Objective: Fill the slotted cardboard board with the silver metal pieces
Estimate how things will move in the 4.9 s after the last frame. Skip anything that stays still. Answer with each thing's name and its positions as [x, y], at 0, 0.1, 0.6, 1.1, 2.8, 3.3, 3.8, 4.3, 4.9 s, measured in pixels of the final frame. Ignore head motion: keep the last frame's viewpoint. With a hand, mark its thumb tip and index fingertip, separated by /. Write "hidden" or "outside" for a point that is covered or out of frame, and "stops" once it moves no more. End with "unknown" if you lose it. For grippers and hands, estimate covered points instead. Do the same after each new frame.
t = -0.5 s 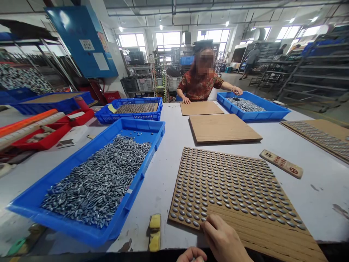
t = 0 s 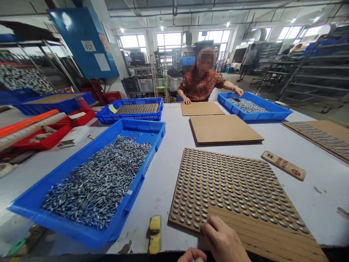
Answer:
handful of silver metal pieces: hidden hidden outside outside outside outside outside [207, 258] [210, 258]

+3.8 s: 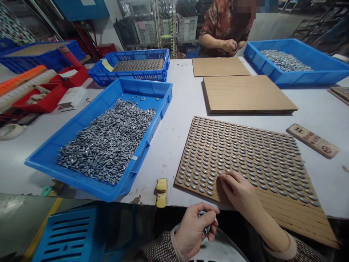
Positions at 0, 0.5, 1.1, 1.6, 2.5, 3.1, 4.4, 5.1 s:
handful of silver metal pieces: [206, 224] [208, 217] [211, 217] [215, 226] [208, 220] [211, 223] [206, 221] [206, 221]
left hand: [217, 213]/[216, 213] [218, 206]/[215, 205] [223, 210]/[218, 208] [218, 208]/[218, 210] [221, 212]/[215, 209] [215, 206]/[220, 209] [218, 213]/[214, 210] [218, 212]/[213, 211]
right hand: [224, 180]/[219, 179] [229, 205]/[224, 202] [231, 217]/[223, 215] [235, 186]/[229, 180] [233, 184]/[227, 180] [233, 209]/[227, 201] [227, 204]/[221, 199] [227, 221]/[216, 218]

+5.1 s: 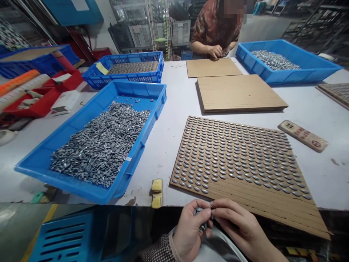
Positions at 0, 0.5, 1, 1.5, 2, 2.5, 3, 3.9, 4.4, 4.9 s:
handful of silver metal pieces: [201, 219] [203, 224] [204, 226] [198, 216] [201, 221] [203, 226] [204, 225] [205, 229] [204, 227] [200, 222]
oval silver metal piece: [212, 211] [224, 184] [221, 180] [222, 181] [222, 181] hidden hidden hidden hidden hidden
oval silver metal piece: hidden hidden hidden [212, 212] [218, 195] [212, 183] stops
left hand: [212, 210]/[208, 209] [206, 207]/[208, 205] [213, 211]/[214, 208] [213, 212]/[208, 210] [205, 206]/[207, 204] [202, 205]/[208, 210] [205, 209]/[209, 201] [209, 207]/[212, 215] [208, 209]/[208, 212] [211, 212]/[207, 212]
right hand: [221, 218]/[211, 215] [231, 192]/[224, 187] [227, 185]/[220, 182] [218, 211]/[213, 209] [223, 203]/[216, 199] [221, 189]/[211, 184] [215, 216]/[205, 211] [229, 193]/[218, 187] [230, 196]/[221, 190] [219, 218]/[211, 216]

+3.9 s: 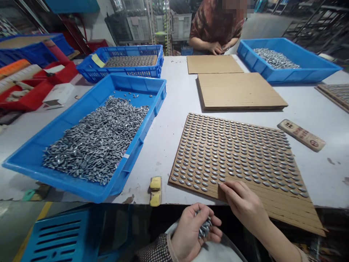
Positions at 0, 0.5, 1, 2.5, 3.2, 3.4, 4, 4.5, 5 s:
handful of silver metal pieces: [204, 227] [204, 225] [200, 221] [202, 227] [202, 226] [203, 226] [203, 218] [203, 221] [204, 223]
oval silver metal piece: hidden hidden [212, 216] [211, 185] stops
oval silver metal piece: hidden hidden hidden hidden hidden hidden [216, 208] [220, 187] [222, 190]
left hand: [208, 205]/[211, 213] [207, 207]/[207, 210] [211, 210]/[207, 210] [207, 211]/[209, 208] [207, 210]/[213, 201] [206, 209]/[211, 202] [214, 208]/[212, 210] [211, 216]/[210, 209] [206, 210]/[212, 204]
right hand: [228, 191]/[217, 185] [230, 194]/[220, 188] [219, 217]/[211, 214] [218, 192]/[208, 187] [214, 216]/[205, 215] [217, 216]/[211, 219] [225, 215]/[219, 215] [228, 196]/[217, 190] [221, 211]/[211, 203]

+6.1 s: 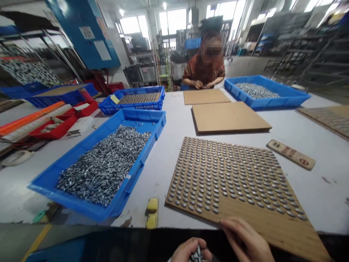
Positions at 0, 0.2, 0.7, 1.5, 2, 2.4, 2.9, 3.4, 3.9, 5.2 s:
handful of silver metal pieces: [195, 259] outside [197, 259] [195, 246] [197, 245] [201, 251] [200, 243] [202, 236] [205, 251] [212, 251]
oval silver metal piece: hidden hidden hidden hidden [210, 240] [214, 214] [215, 214] stops

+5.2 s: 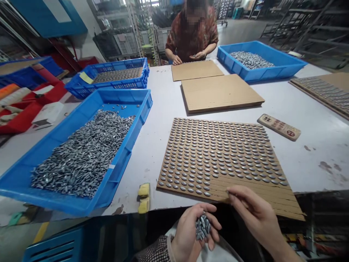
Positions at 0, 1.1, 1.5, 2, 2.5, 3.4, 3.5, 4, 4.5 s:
handful of silver metal pieces: [202, 227] [200, 215] [201, 219] [204, 236] [202, 233] [198, 220] [198, 220] [207, 238] [205, 230]
oval silver metal piece: hidden [213, 212] [214, 215] [219, 187] [213, 179] stops
oval silver metal piece: hidden hidden hidden hidden hidden [211, 217] [212, 216] [224, 186] [221, 180]
left hand: [205, 207]/[213, 210] [213, 210]/[211, 209] [213, 212]/[209, 216] [206, 216]/[209, 214] [212, 217]/[214, 221] [211, 219]/[207, 214] [212, 219]/[207, 216] [209, 222]/[214, 218] [212, 216]/[212, 217]
right hand: [232, 200]/[226, 192] [226, 199]/[220, 193] [222, 223]/[213, 219] [226, 191]/[219, 186] [220, 185]/[213, 182] [220, 200]/[214, 194] [217, 213]/[212, 211] [233, 190]/[226, 188] [229, 187]/[220, 183]

